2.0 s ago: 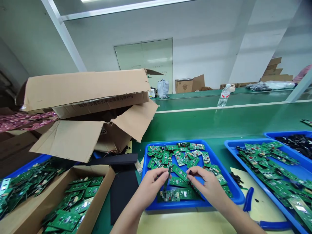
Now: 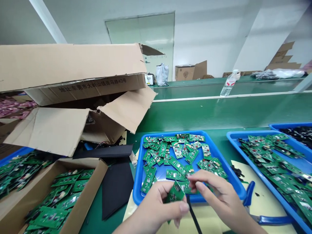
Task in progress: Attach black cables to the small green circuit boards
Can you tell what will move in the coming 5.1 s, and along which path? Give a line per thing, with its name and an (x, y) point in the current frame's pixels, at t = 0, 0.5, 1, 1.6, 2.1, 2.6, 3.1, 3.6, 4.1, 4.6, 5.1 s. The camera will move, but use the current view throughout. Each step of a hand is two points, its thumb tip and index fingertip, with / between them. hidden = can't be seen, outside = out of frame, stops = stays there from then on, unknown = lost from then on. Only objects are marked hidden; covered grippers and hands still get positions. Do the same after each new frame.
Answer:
small green circuit board: (175, 194) (171, 183) (181, 200) (179, 204) (180, 201) (180, 199) (181, 204) (183, 193) (182, 191) (184, 189) (185, 192)
black flat cable: (194, 216) (196, 186) (193, 193) (192, 193) (191, 192) (194, 191) (191, 192) (190, 192) (192, 191) (190, 192) (187, 192)
left hand: (193, 207)/(183, 209) (180, 177)/(182, 186) (191, 190)/(193, 207) (190, 188)/(191, 207) (190, 187)/(187, 206) (187, 185)/(184, 205) (191, 192)/(187, 201) (188, 190)/(185, 205) (184, 186)/(183, 203) (184, 188)/(192, 192) (183, 191)/(191, 175)
right hand: (195, 186)/(186, 185) (197, 190)/(199, 206) (194, 195)/(195, 210) (194, 195)/(200, 211) (193, 194)/(200, 209) (194, 189)/(200, 203) (194, 190)/(196, 201) (194, 189)/(195, 200) (194, 190)/(195, 201) (188, 197)/(192, 212) (192, 200)/(193, 213)

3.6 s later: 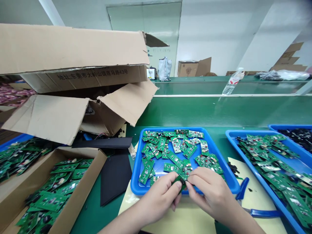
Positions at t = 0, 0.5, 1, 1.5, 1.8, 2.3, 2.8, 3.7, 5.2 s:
small green circuit board: (179, 185) (178, 182) (180, 181) (181, 184) (177, 203) (177, 207) (177, 208) (177, 205) (177, 204)
black flat cable: (186, 184) (188, 183) (185, 183) (183, 184) (186, 191) (187, 194) (187, 193) stops
left hand: (184, 182)/(180, 195) (181, 178)/(179, 194) (180, 180)/(187, 184) (179, 182)/(188, 169) (181, 186)/(191, 177) (182, 192)/(193, 184) (181, 190)/(193, 184) (181, 185)/(191, 184) (179, 187)/(191, 185)
right hand: (189, 182)/(190, 192) (190, 182)/(190, 192) (183, 188)/(187, 202) (188, 192)/(187, 203) (190, 194)/(189, 207) (190, 195)/(195, 211) (190, 192)/(195, 208) stops

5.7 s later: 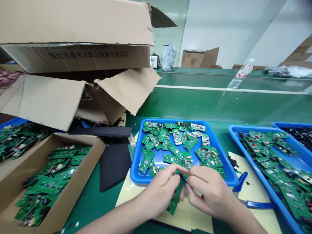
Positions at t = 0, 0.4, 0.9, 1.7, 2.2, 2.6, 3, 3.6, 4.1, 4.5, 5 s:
small green circuit board: (176, 194) (176, 192) (177, 192) (183, 170) (186, 173) (185, 171) (184, 175) (185, 171) (184, 171) (185, 172) (169, 165)
black flat cable: (186, 182) (186, 179) (187, 175) (193, 157) (193, 159) (193, 156) (196, 160) (208, 169) (207, 166) (207, 170) (190, 188)
left hand: (180, 176)/(192, 176) (182, 174)/(193, 177) (185, 172)/(193, 176) (179, 175)/(186, 152) (185, 182)/(188, 165) (184, 176)/(186, 167) (189, 183)/(186, 174) (182, 175)/(183, 166) (187, 179)/(185, 168) (187, 180)/(187, 168) (174, 167)/(175, 155)
right hand: (189, 182)/(193, 197) (190, 178)/(193, 192) (191, 173)/(191, 182) (191, 176)/(186, 173) (194, 169)/(195, 176) (194, 173)/(191, 175) (194, 175)/(190, 177) (198, 179)/(194, 180) (196, 178)/(190, 178) (198, 179)/(191, 180) (209, 194)/(193, 176)

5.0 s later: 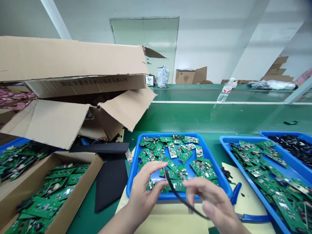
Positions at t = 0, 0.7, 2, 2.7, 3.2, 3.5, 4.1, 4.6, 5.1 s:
small green circuit board: (162, 178) (175, 186) (175, 198) (171, 195) (173, 192) (174, 182) (174, 187) (180, 187) (182, 191)
black flat cable: (181, 200) (181, 194) (198, 222) (199, 211) (195, 208) (191, 215) (196, 209) (189, 187) (207, 207)
left hand: (166, 180)/(167, 168) (170, 183)/(173, 178) (178, 189)/(189, 191) (177, 181)/(181, 194) (176, 181)/(184, 192) (173, 180)/(180, 188) (174, 182)/(184, 189) (178, 190)/(185, 201) (168, 191)/(182, 188)
right hand: (197, 203)/(182, 187) (184, 193)/(182, 197) (184, 190)/(184, 194) (185, 184)/(181, 171) (187, 183)/(184, 188) (182, 187)/(180, 191) (186, 181)/(183, 186) (193, 188)/(186, 182) (198, 171)/(189, 184)

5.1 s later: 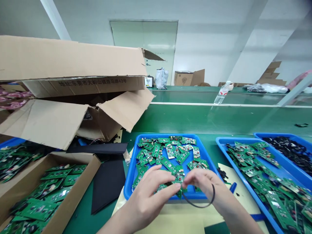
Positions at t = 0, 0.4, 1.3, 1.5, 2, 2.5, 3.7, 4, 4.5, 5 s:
small green circuit board: (179, 190) (178, 188) (177, 189) (176, 190) (174, 188) (173, 187) (179, 190) stops
black flat cable: (203, 206) (197, 220) (203, 217) (204, 213) (187, 189) hidden hidden hidden (188, 178) (186, 175)
left hand: (166, 191)/(179, 188) (164, 190)/(178, 187) (171, 193)/(179, 182) (171, 193)/(178, 182) (167, 187)/(177, 178) (165, 183)/(176, 178) (177, 196)/(184, 175) (180, 196)/(183, 175) (179, 196)/(179, 174) (183, 199)/(183, 175)
right hand: (194, 172)/(186, 184) (180, 195)/(183, 212) (179, 196)/(184, 210) (179, 194)/(185, 210) (177, 193)/(172, 186) (177, 189)/(174, 193) (177, 193)/(187, 200) (178, 192)/(185, 199) (182, 184)/(183, 176) (182, 182)/(182, 177)

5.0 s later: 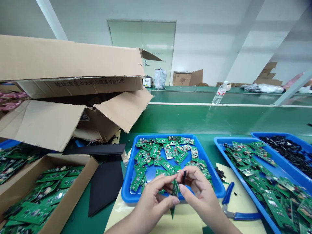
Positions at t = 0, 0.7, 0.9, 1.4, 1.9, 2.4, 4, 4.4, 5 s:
small green circuit board: (175, 192) (174, 200) (175, 198) (179, 195) (179, 195) (178, 193) hidden hidden hidden
black flat cable: hidden hidden hidden hidden hidden hidden (274, 150) (273, 149) (184, 170)
left hand: (181, 200)/(181, 176) (182, 198)/(186, 183) (184, 200)/(185, 183) (179, 202)/(187, 182) (178, 204)/(187, 185) (179, 204)/(184, 178) unknown
right hand: (180, 183)/(180, 177) (179, 181)/(179, 173) (178, 184)/(179, 173) (185, 192)/(183, 178) (184, 194)/(181, 180) (182, 189)/(180, 177) (259, 145)/(261, 141) (258, 144)/(261, 142) (183, 172)/(176, 167)

